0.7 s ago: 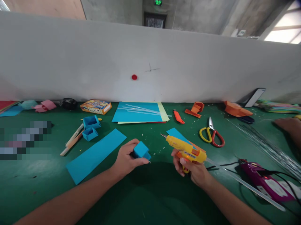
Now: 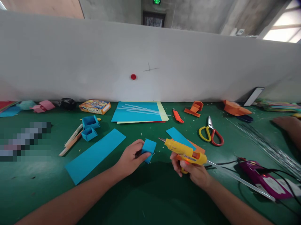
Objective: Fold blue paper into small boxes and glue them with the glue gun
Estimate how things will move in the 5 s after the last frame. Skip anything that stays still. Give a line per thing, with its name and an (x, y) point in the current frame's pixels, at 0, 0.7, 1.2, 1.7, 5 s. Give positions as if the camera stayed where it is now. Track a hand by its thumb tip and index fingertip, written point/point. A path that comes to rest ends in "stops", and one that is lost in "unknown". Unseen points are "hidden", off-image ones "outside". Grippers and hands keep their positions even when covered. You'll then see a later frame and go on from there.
yellow hot glue gun: (186, 154) (182, 161) (182, 160) (180, 158) hidden
left hand: (150, 153)/(148, 156) (152, 156)/(150, 161) stops
right hand: (181, 162)/(172, 159) (175, 167)/(172, 169) (175, 165)/(174, 168) (173, 164)/(173, 165) unknown

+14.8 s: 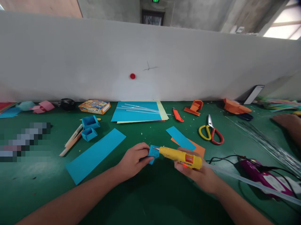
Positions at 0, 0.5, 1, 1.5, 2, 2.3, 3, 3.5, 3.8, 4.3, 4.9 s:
yellow hot glue gun: (182, 157) (182, 158) (183, 158) (183, 158) (184, 158) (185, 158) (185, 157) (187, 156) (187, 156) stops

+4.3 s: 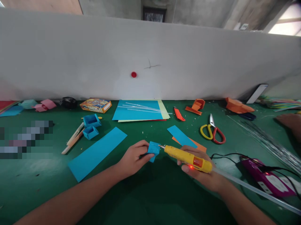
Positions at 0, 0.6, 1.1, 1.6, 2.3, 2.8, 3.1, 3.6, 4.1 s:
yellow hot glue gun: (189, 159) (189, 158) (184, 161) (184, 162) (183, 161) (182, 163) (183, 163) (185, 161) (186, 158)
right hand: (182, 166)/(180, 167) (181, 165)/(181, 168) (178, 167)/(181, 171) (178, 168)/(181, 172) (177, 166)/(180, 170) (176, 170)/(181, 173) (177, 170)/(182, 174) (179, 166)/(185, 173) (179, 163)/(182, 168)

